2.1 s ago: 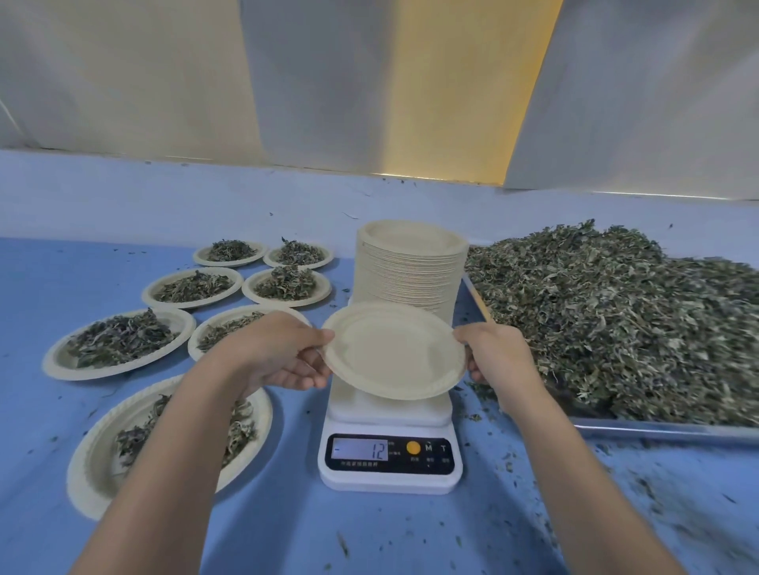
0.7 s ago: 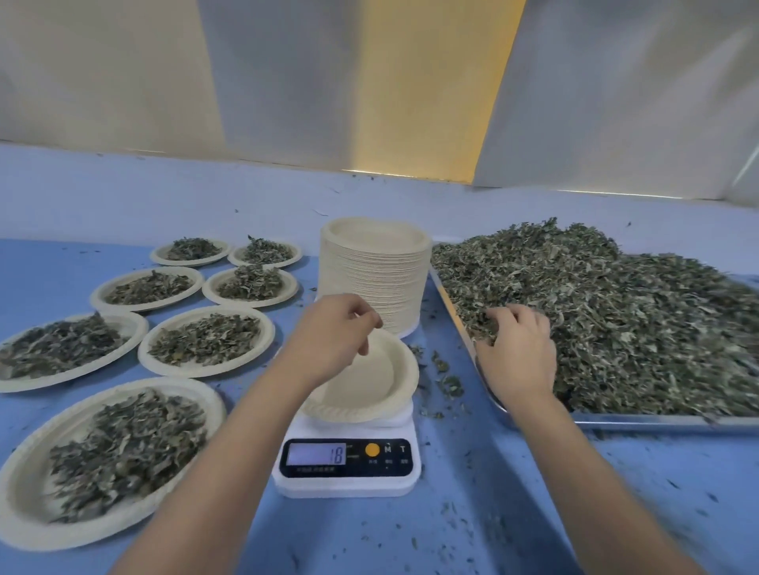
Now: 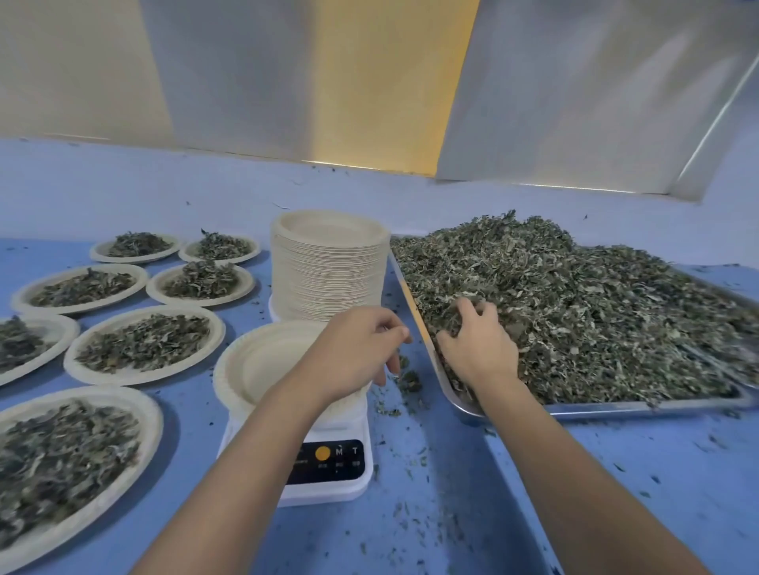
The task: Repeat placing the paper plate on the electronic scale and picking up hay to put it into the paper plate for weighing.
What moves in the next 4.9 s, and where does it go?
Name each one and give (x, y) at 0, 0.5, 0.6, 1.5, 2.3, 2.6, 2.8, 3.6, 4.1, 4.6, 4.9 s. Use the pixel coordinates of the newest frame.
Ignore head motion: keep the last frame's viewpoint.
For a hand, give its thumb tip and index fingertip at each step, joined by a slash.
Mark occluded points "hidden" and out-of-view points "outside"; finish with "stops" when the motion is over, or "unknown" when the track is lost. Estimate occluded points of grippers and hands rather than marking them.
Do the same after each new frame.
handful of dried green hay: hidden hidden (461, 327) (465, 320) (314, 302) (307, 316) (310, 322) (301, 348) stops
left hand: (403, 325)/(413, 343) (401, 326)/(414, 342) (401, 326)/(414, 341) (365, 311)/(387, 322) (251, 282)/(265, 278) (247, 283)/(260, 276) (247, 285)/(260, 277) (253, 286)/(264, 279) (250, 286)/(262, 279) (252, 287)/(272, 282) (253, 284)/(275, 280)
right hand: (444, 327)/(456, 304) (435, 331)/(435, 326) (435, 325)/(435, 318) (478, 285)/(474, 277) (313, 260)/(306, 268) (305, 294)/(293, 277) (294, 303)/(291, 285) (296, 287)/(300, 268) (313, 296)/(300, 269) (311, 288)/(299, 259) (309, 289)/(298, 260)

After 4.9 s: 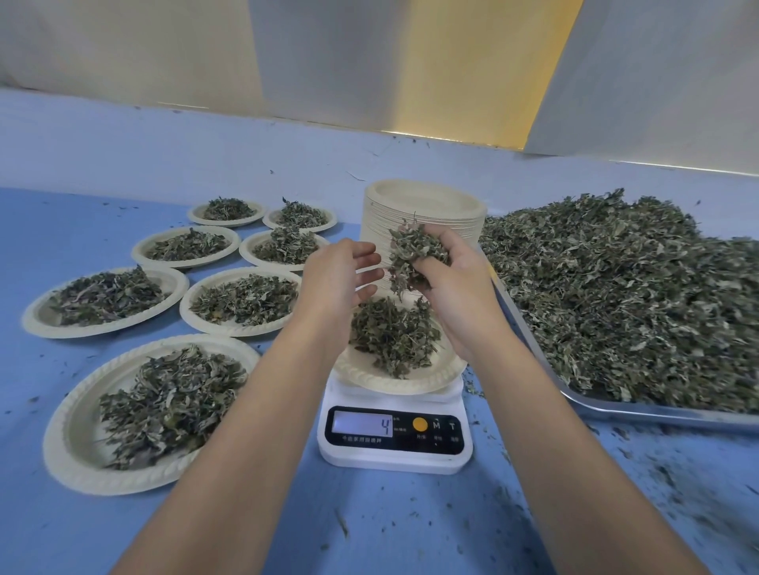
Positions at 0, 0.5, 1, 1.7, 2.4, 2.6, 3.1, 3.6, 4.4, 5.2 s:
left hand: (356, 249)/(377, 246) (347, 254)/(368, 247) (344, 257)/(366, 248) (347, 257)/(366, 250) (349, 257)/(366, 251) (350, 258)/(365, 252) (349, 259)/(366, 252) (349, 260)/(366, 252) (344, 260)/(363, 255) (346, 265)/(364, 258)
right hand: (412, 258)/(408, 226) (408, 255)/(391, 238) (400, 241)/(405, 230) (402, 245)/(405, 225) (400, 244)/(393, 239) (400, 250)/(388, 245) (403, 250)/(388, 245) (405, 248)/(389, 245) (405, 251)/(381, 251) (419, 259)/(395, 254)

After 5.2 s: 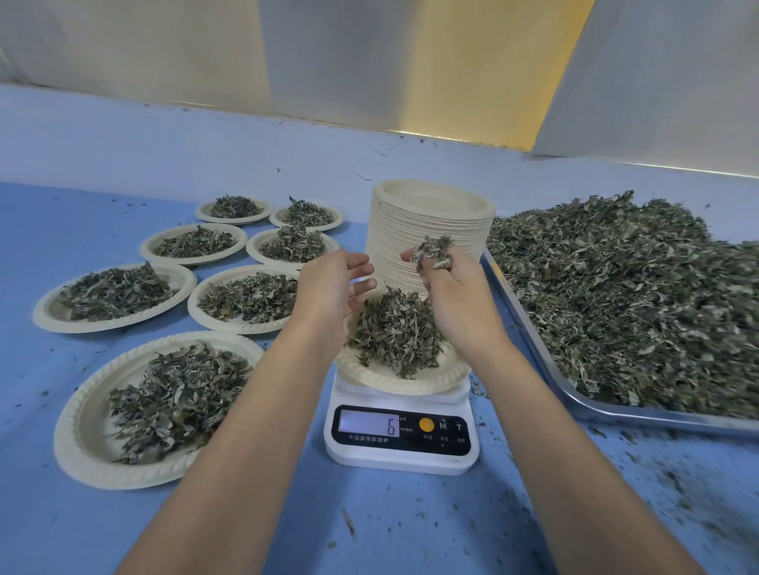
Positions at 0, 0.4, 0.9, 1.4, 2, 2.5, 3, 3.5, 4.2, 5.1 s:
left hand: (354, 264)/(371, 257) (351, 263)/(370, 256) (351, 265)/(371, 255) (355, 263)/(371, 256) (362, 252)/(379, 245) (365, 254)/(381, 246) (367, 252)/(385, 245) (467, 249)/(494, 244) (580, 307)/(609, 304) (529, 284)/(558, 281)
right hand: (427, 259)/(403, 254) (404, 284)/(393, 261) (409, 263)/(385, 259) (428, 242)/(408, 225) (412, 243)/(392, 228) (423, 243)/(400, 232) (423, 243)/(398, 243) (513, 246)/(487, 244) (590, 297)/(569, 280) (549, 289)/(545, 258)

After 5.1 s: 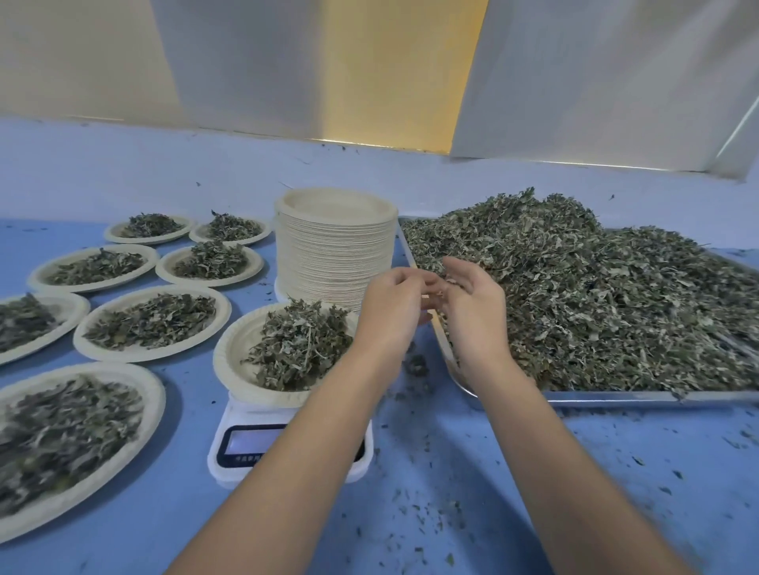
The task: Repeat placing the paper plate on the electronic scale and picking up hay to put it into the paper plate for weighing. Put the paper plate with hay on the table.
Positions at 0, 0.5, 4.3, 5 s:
left hand: (419, 284)/(441, 280) (230, 276)/(257, 258) (226, 227)/(250, 207) (232, 232)/(261, 216)
right hand: (445, 286)/(440, 257) (364, 290)/(340, 277) (281, 199)/(279, 188) (314, 210)/(322, 231)

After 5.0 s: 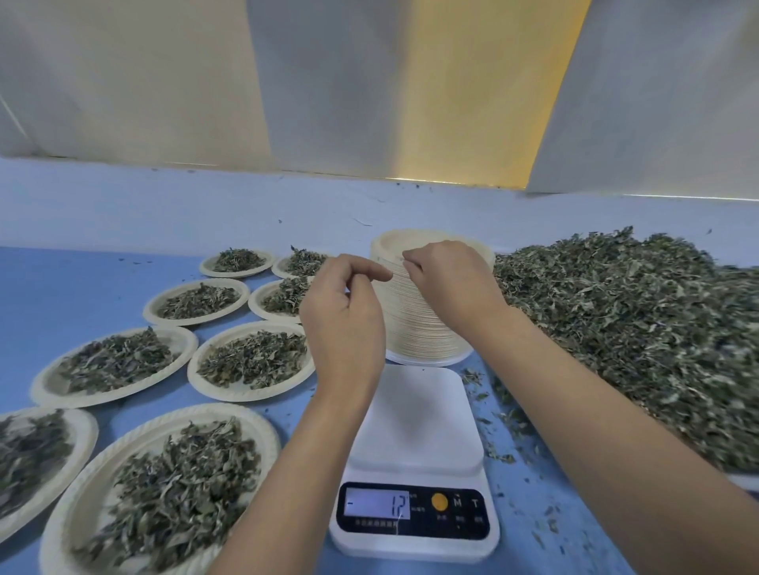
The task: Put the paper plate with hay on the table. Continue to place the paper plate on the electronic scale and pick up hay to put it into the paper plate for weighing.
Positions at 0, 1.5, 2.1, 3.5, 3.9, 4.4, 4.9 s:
beige paper plate: (432, 249) (414, 212) (403, 305) (409, 419) (418, 420) stops
left hand: (357, 284)/(394, 271) (356, 271)/(370, 262) (336, 305)/(316, 235) (324, 341)/(324, 369) (446, 323)/(459, 335) (535, 316)/(561, 328) (530, 326)/(552, 336)
right hand: (419, 256)/(426, 278) (416, 257)/(404, 239) (469, 299)/(478, 272) (480, 360)/(508, 391) (559, 374)/(570, 355) (575, 399)/(554, 356) (559, 399)/(531, 350)

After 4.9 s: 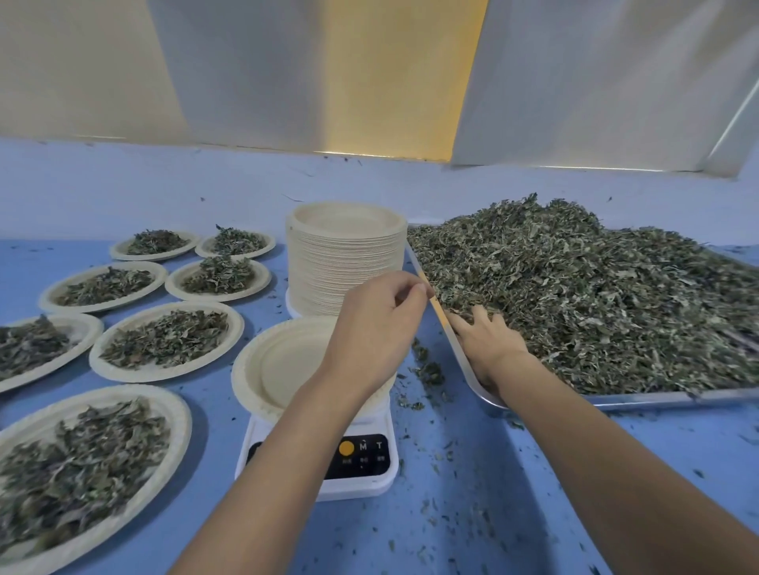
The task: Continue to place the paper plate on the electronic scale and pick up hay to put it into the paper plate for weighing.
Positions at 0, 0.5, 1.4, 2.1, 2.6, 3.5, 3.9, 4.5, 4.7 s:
handful of dried green hay: hidden (474, 318) (381, 259) (333, 325) (334, 332) (326, 347) (322, 356) stops
left hand: (420, 280)/(441, 289) (418, 282)/(439, 292) (281, 257)/(310, 263) (262, 255)/(293, 254) (260, 254)/(289, 255) stops
right hand: (471, 352)/(448, 311) (470, 336)/(459, 325) (401, 238)/(380, 217) (323, 301)/(309, 288) (324, 313)/(309, 292) (328, 304)/(302, 286) (321, 282)/(298, 273) (319, 274)/(297, 275) (330, 265)/(293, 273)

